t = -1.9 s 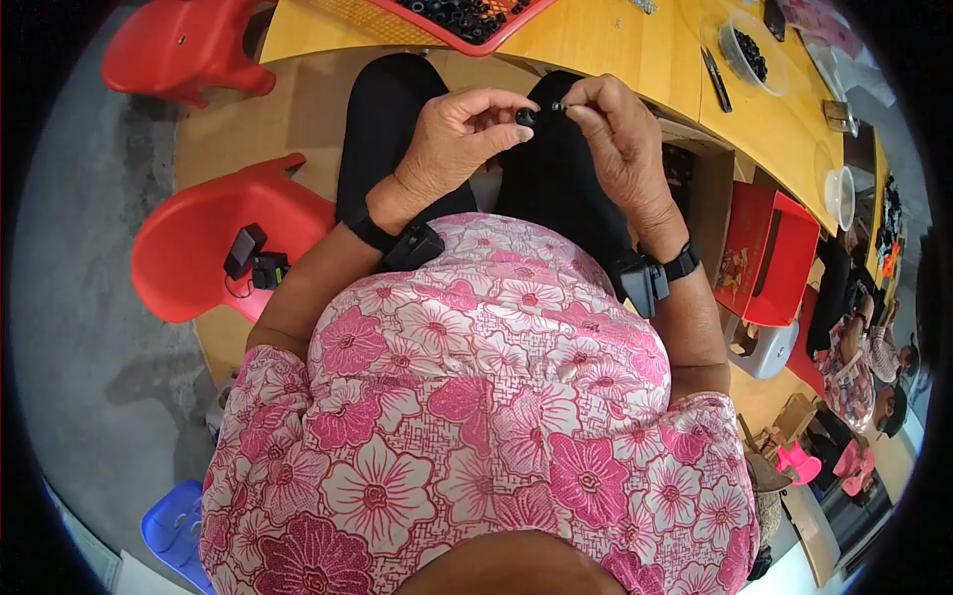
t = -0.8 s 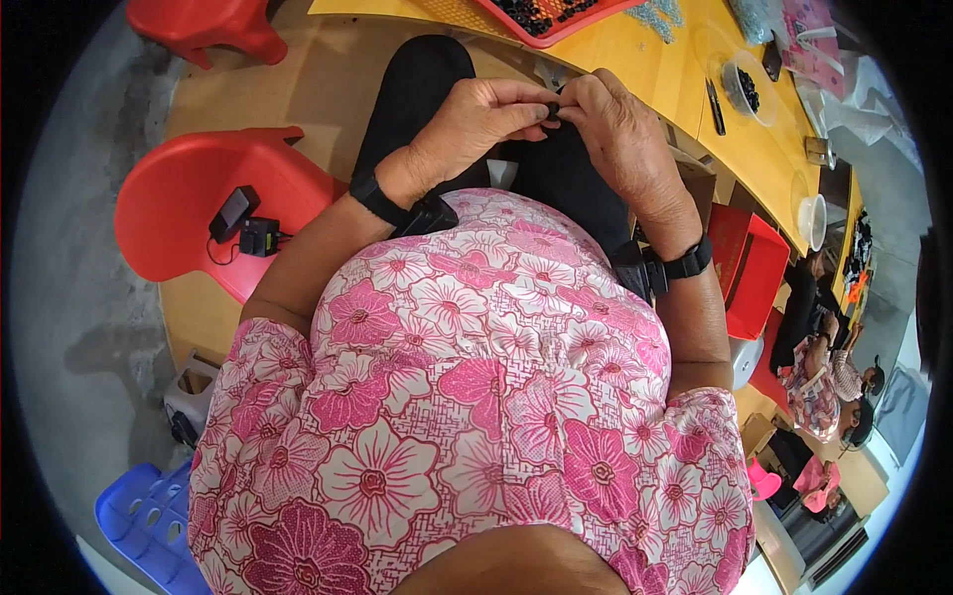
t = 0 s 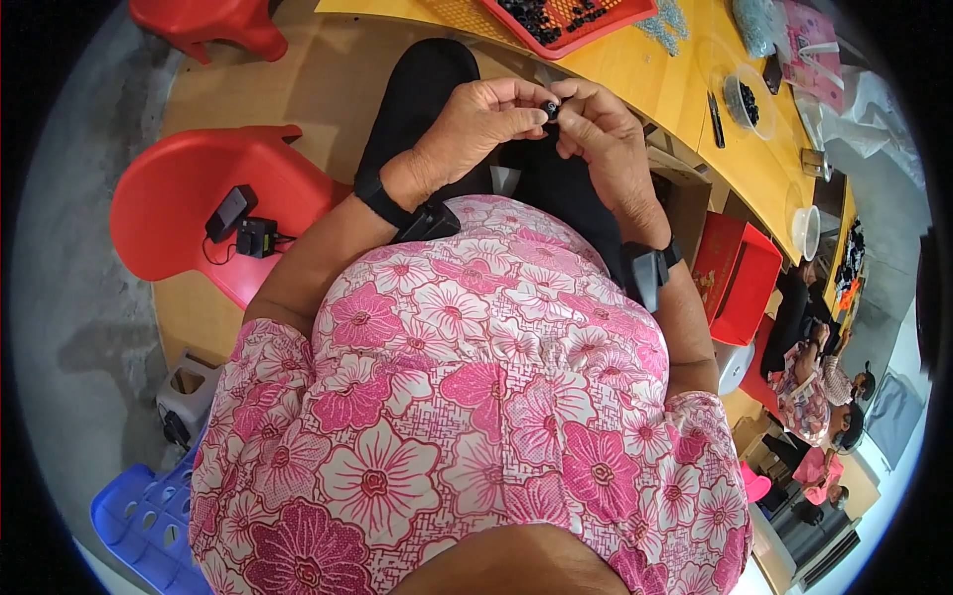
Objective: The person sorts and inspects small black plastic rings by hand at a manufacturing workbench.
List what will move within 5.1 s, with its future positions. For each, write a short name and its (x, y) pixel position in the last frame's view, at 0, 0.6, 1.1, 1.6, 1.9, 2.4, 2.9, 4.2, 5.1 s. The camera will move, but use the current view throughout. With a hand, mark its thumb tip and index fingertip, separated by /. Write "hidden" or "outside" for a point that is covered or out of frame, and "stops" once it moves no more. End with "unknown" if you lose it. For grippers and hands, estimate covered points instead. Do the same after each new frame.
black plastic ring: (549, 110) (547, 116) (530, 138) (525, 138) (526, 138) (526, 131) (526, 131) (566, 127) (562, 125)
left hand: (540, 117)/(550, 104) (536, 118)/(550, 112) (524, 132)/(537, 129) (518, 141)/(525, 136) (520, 144)/(525, 138) (519, 133)/(526, 129) (518, 133)/(526, 129) (559, 133)/(568, 120) (557, 134)/(567, 120)
right hand: (567, 108)/(557, 97) (555, 130)/(551, 107) (538, 139)/(536, 127) (610, 5)/outside outside (595, 5)/outside (591, 6)/(586, 3) (598, 131)/(585, 122) (591, 136)/(597, 117)

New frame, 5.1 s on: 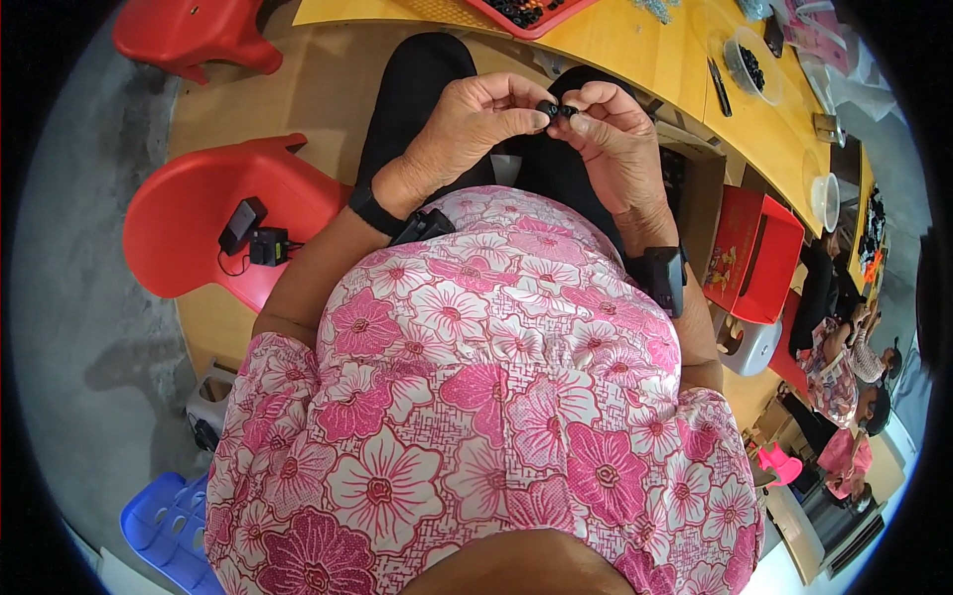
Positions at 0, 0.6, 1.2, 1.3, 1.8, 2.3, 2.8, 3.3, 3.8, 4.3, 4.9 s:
black plastic ring: (546, 110) (545, 110) (544, 111) (544, 112) (543, 110) (538, 110) (538, 106) (535, 105) (530, 96) stops
small black plastic insert: (567, 112) (564, 108) (563, 109) (563, 110) (558, 110) (550, 109) (549, 106) hidden hidden hidden hidden
left hand: (541, 119)/(552, 104) (541, 120)/(548, 104) (540, 120)/(545, 104) (538, 120)/(544, 104) (535, 121)/(542, 106) (531, 120)/(538, 106) (532, 116)/(537, 100) (529, 115)/(535, 97) (527, 107)/(528, 89) (522, 103)/(521, 89) (518, 101)/(520, 87)
right hand: (577, 118)/(581, 98) (568, 118)/(574, 99) (565, 118)/(570, 101) (566, 120)/(569, 103) (565, 118)/(564, 98) (553, 119)/(555, 101) (557, 109)/(560, 92) (553, 108)/(550, 96) (550, 95)/(542, 92) (548, 90)/(537, 90) (547, 86)/(536, 86)

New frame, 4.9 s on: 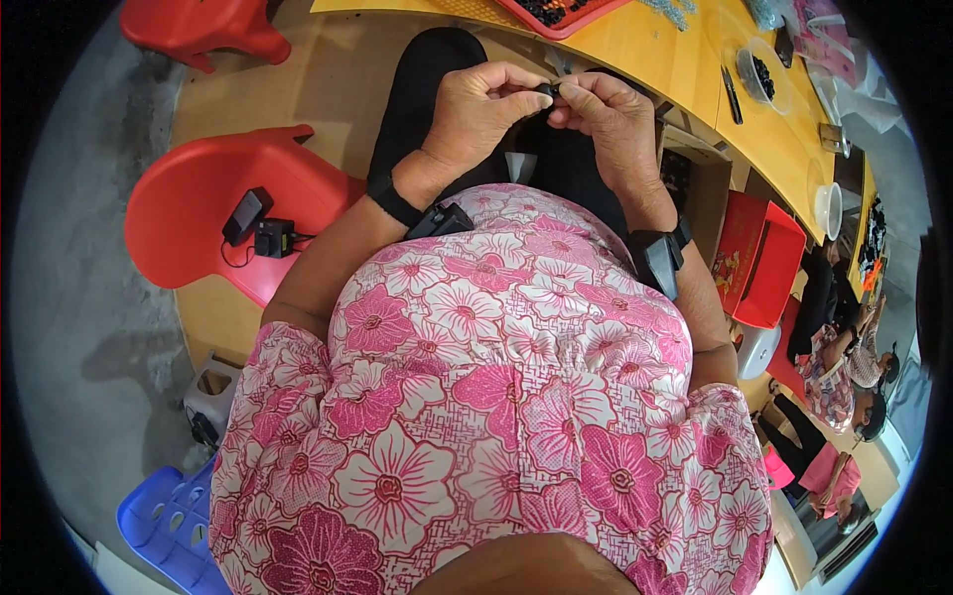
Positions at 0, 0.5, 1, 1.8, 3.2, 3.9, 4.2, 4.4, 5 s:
left hand: (540, 100)/(541, 86) (544, 102)/(547, 86) (543, 107)/(544, 93) (547, 117)/(545, 98) (553, 122)/(557, 89) (557, 113)/(563, 84) (558, 108)/(566, 80) (548, 105)/(557, 87) (550, 102)/(553, 90)
right hand: (569, 86)/(557, 86) (575, 87)/(558, 99) (579, 90)/(553, 105) (573, 96)/(551, 116) (562, 105)/(544, 116) (548, 106)/(531, 101) (571, 87)/(548, 101) stops

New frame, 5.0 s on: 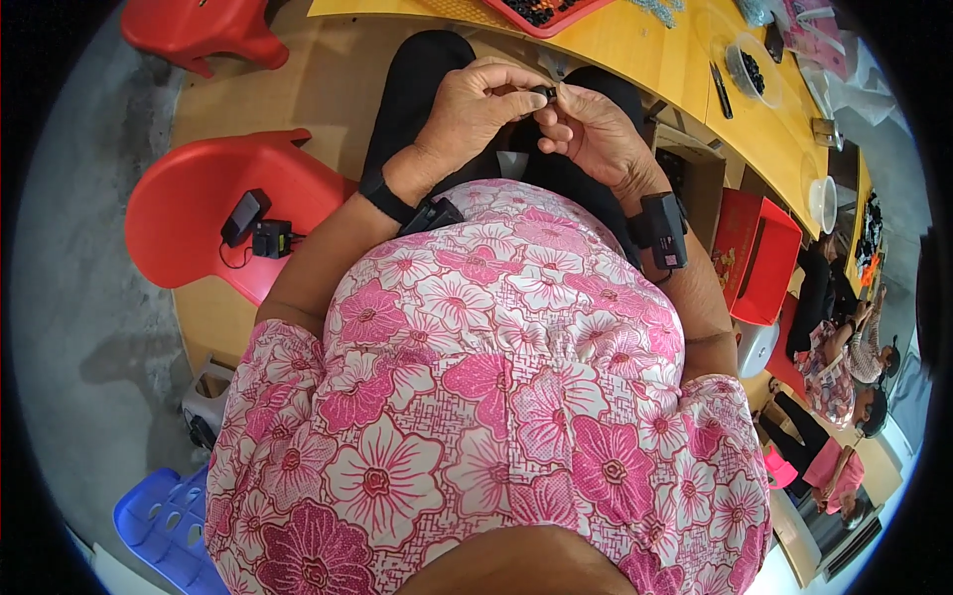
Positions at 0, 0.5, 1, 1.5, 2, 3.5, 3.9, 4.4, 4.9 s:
black plastic ring: hidden hidden hidden hidden hidden hidden hidden (564, 64) (552, 90)
left hand: (539, 99)/(543, 88) (536, 101)/(539, 89) (530, 100)/(532, 86) (546, 103)/(552, 76) (540, 95)/(548, 76) (485, 94)/(508, 87) (490, 94)/(512, 88) (542, 70)/(557, 50) (549, 101)/(554, 87)
right hand: (567, 86)/(541, 102) (564, 87)/(541, 103) (556, 85)/(531, 101) (538, 99)/(526, 98) (537, 94)/(521, 92) outside outside (574, 67)/(558, 62) (572, 89)/(568, 94)

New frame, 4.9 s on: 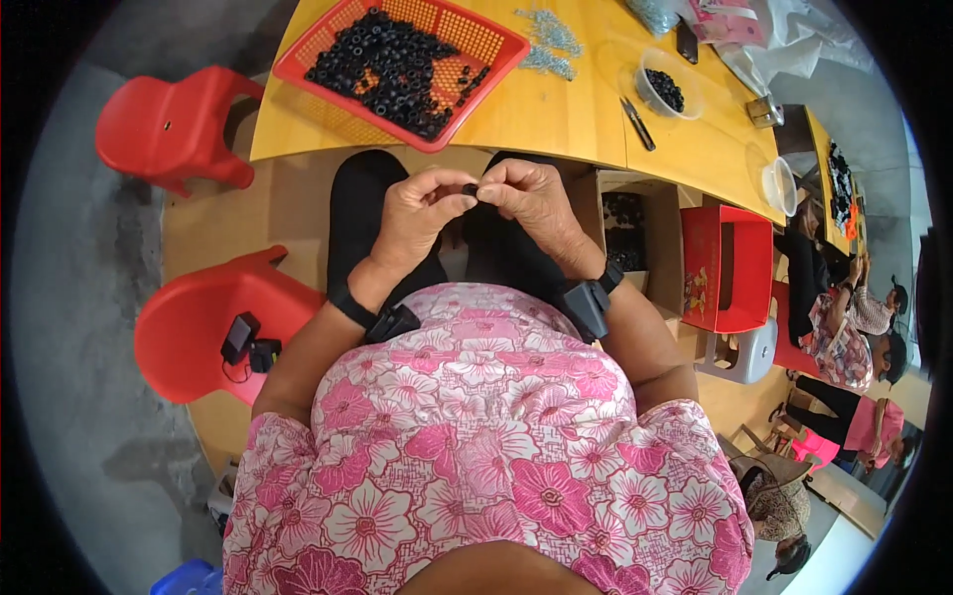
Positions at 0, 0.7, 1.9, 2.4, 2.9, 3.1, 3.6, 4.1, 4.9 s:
black plastic ring: (471, 190) (465, 207) (491, 173) (485, 163) (484, 182) (484, 183) (465, 195) (441, 199) (441, 196)
left hand: (470, 203)/(472, 187) (464, 216)/(464, 207) (494, 182)/(496, 172) (487, 175)/(486, 165) (485, 193)/(481, 182) (486, 192)/(481, 181) (465, 208)/(464, 196) (441, 209)/(441, 198) (441, 207)/(441, 196)
right hand: (488, 184)/(488, 188) (547, 100)/(546, 94) (543, 115)/(550, 110) (514, 132)/(514, 135) (494, 176)/(491, 177) (493, 178)/(490, 179) (480, 167)/(484, 171) (491, 60)/(486, 55) (473, 57)/(474, 56)

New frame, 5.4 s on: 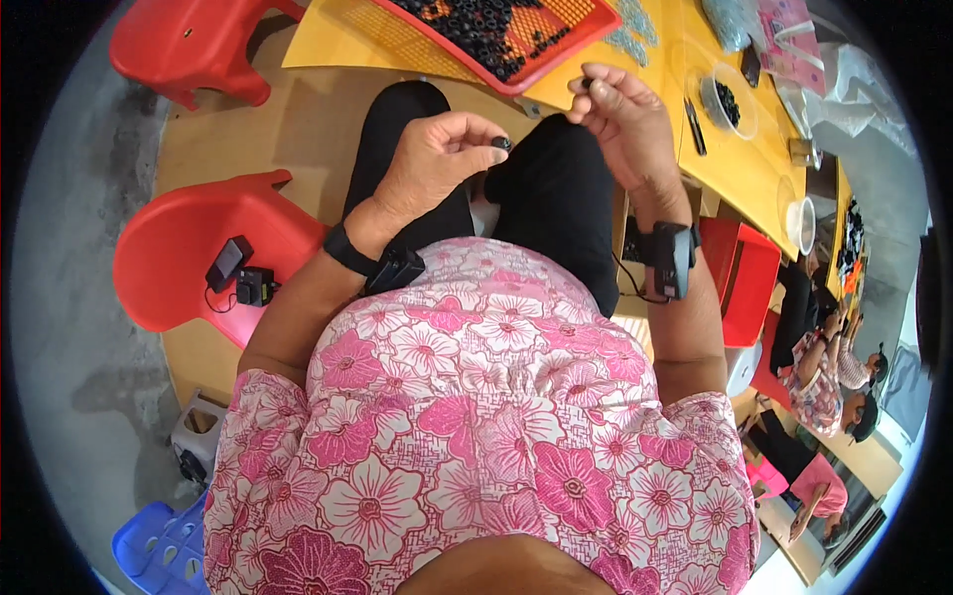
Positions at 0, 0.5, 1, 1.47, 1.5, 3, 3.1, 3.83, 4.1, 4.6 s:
black plastic ring: (500, 143) (543, 163) (540, 166) (537, 169) (537, 168) (531, 175) (530, 175) (525, 177) stops
small black plastic insert: (587, 83) (573, 163) (561, 164) (554, 168) (554, 167) (544, 169) (543, 169) (535, 175) stops
left hand: (498, 155)/(500, 143) (541, 176)/(545, 157) (535, 177)/(540, 158) (534, 180)/(535, 161) (534, 181)/(535, 161) (531, 185)/(528, 170) (530, 186)/(527, 172) (522, 188)/(520, 173) (520, 184)/(519, 170) (521, 179)/(518, 166)
right hand: (599, 82)/(582, 67) (588, 168)/(571, 146) (576, 169)/(567, 151) (566, 172)/(558, 152) (566, 172)/(558, 152) (554, 173)/(548, 155) (551, 174)/(546, 155) (543, 175)/(539, 161) (544, 172)/(538, 162) (547, 168)/(539, 159)

